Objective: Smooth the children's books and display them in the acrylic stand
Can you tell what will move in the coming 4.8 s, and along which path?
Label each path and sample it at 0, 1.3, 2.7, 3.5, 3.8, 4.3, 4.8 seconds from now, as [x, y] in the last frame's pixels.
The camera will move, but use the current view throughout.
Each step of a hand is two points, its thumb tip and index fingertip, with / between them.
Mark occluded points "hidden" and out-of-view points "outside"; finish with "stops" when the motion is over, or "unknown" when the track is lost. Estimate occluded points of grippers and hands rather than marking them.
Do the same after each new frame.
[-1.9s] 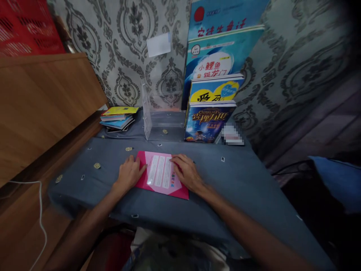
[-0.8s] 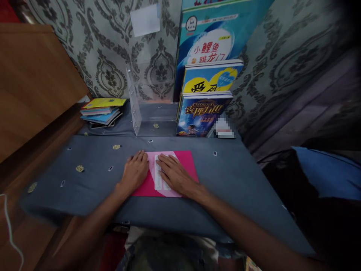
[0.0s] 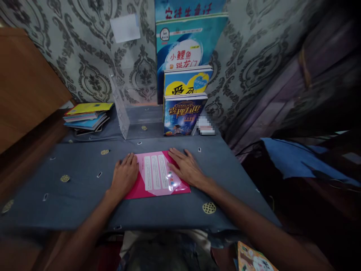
left hand: [136, 164]/[137, 158] [184, 177]/[186, 168] [122, 165]/[129, 160] [112, 206]/[127, 200] [113, 206]/[126, 201] [134, 201]/[132, 192] [135, 198]/[151, 186]
right hand: [169, 163]/[166, 153] [180, 144]/[172, 142] [170, 159]/[164, 156] [127, 185]/[116, 181] [134, 205]/[120, 195] [164, 208]/[153, 188] [183, 184]/[173, 172]

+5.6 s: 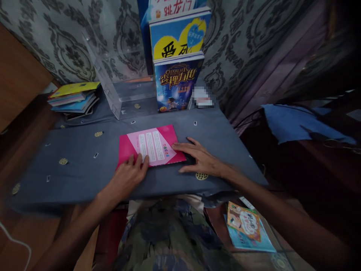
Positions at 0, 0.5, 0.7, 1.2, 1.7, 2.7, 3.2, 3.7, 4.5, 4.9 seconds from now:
pink children's picture book: [150, 147] [149, 148] [149, 150] [147, 152] [129, 139] [144, 153] stops
left hand: [134, 169]/[148, 158] [134, 170]/[147, 160] [131, 173]/[146, 162] [129, 172]/[137, 168] [102, 144]/[111, 143] [129, 136]/[132, 131] [148, 130]/[154, 126] [154, 129]/[163, 125] [155, 150]/[167, 150] [153, 187]/[170, 184]
right hand: [177, 171]/[169, 147] [179, 157]/[168, 145] [178, 153]/[166, 142] [167, 144]/[162, 133] [150, 120]/[148, 116] [160, 137]/[156, 126] [161, 137]/[159, 121] [161, 136]/[160, 115] [161, 132]/[157, 118] [155, 137]/[157, 119]

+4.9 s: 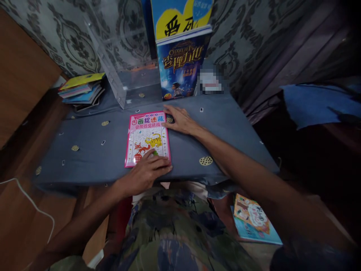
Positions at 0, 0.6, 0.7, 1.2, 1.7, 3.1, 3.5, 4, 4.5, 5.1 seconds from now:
pink children's picture book: [148, 139] [147, 140] [147, 140] [148, 139] [146, 136] [134, 138] stops
left hand: [156, 170]/[173, 169] [150, 177]/[165, 166] [139, 176]/[152, 162] [132, 167]/[134, 153] [129, 155]/[133, 147] [157, 121]/[154, 126] [156, 122]/[153, 126] [158, 123]/[155, 127] [140, 161]/[148, 141] [148, 162]/[150, 148]
right hand: [159, 124]/[161, 106] [160, 124]/[160, 111] [161, 124]/[159, 111] [162, 124]/[160, 112] [163, 120]/[160, 112] [169, 108]/[162, 105] [169, 109]/[162, 105] [168, 111]/[160, 108] [164, 119]/[158, 117] [155, 117]/[150, 113]

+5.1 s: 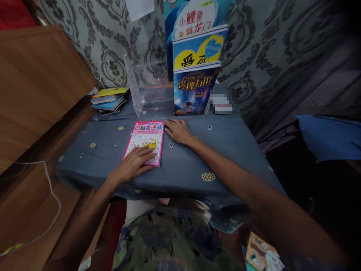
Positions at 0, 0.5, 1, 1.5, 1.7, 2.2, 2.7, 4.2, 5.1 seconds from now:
pink children's picture book: [144, 143] [145, 142] [144, 142] [144, 143] [145, 143] [146, 144] [147, 145] [147, 142] [148, 122]
left hand: [152, 167]/[157, 155] [151, 164]/[156, 161] [151, 164]/[156, 161] [162, 142]/[165, 136] [165, 131]/[167, 127] [158, 131]/[163, 124] [141, 130]/[143, 123] [138, 128]/[138, 127] [129, 108]/[131, 109]
right hand: [165, 129]/[161, 124] [161, 145]/[154, 143] [161, 164]/[153, 163] [161, 171]/[155, 172] [161, 171]/[155, 171] [156, 157]/[151, 153] [155, 131]/[157, 122] [146, 166]/[142, 151] [162, 119]/[158, 118]

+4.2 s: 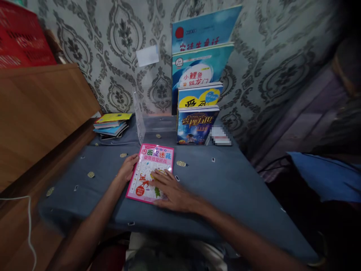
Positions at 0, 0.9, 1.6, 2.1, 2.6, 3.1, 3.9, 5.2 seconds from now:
pink children's picture book: [152, 174] [156, 155] [160, 172] [161, 172] [160, 171] [159, 172] [160, 172] [148, 154]
left hand: [143, 157]/[142, 156] [137, 141]/[138, 141] [149, 161]/[153, 158] [152, 157]/[156, 152] [152, 157]/[155, 152] [152, 159]/[156, 156] [152, 202]/[156, 184] [140, 156]/[137, 149]
right hand: [152, 205]/[146, 184] [171, 155]/[165, 151] [172, 171]/[168, 169] [162, 161]/[163, 152] [165, 176]/[162, 164] [166, 203]/[156, 190] [167, 205]/[162, 185] [167, 158]/[162, 158]

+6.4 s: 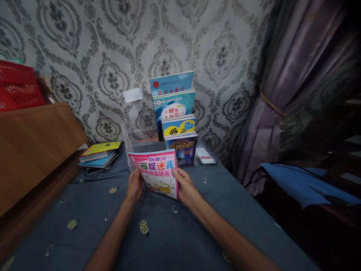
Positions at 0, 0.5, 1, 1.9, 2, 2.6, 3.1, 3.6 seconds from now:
pink children's picture book: [156, 174] [159, 188] [154, 195] [156, 187] [155, 185] [151, 171] [152, 183] [152, 181]
left hand: [138, 166]/[144, 165] [146, 168]/[149, 170] [144, 169]/[147, 172] [138, 168]/[140, 170] [138, 168]/[140, 171] [132, 170]/[134, 173] [137, 183]/[137, 183] [137, 184]/[136, 181]
right hand: [172, 170]/[168, 170] [171, 172]/[168, 172] [170, 172]/[167, 173] [177, 165]/[169, 177] [178, 166]/[168, 179] [168, 167]/[167, 171] [166, 172]/[164, 176] [166, 171]/[165, 175]

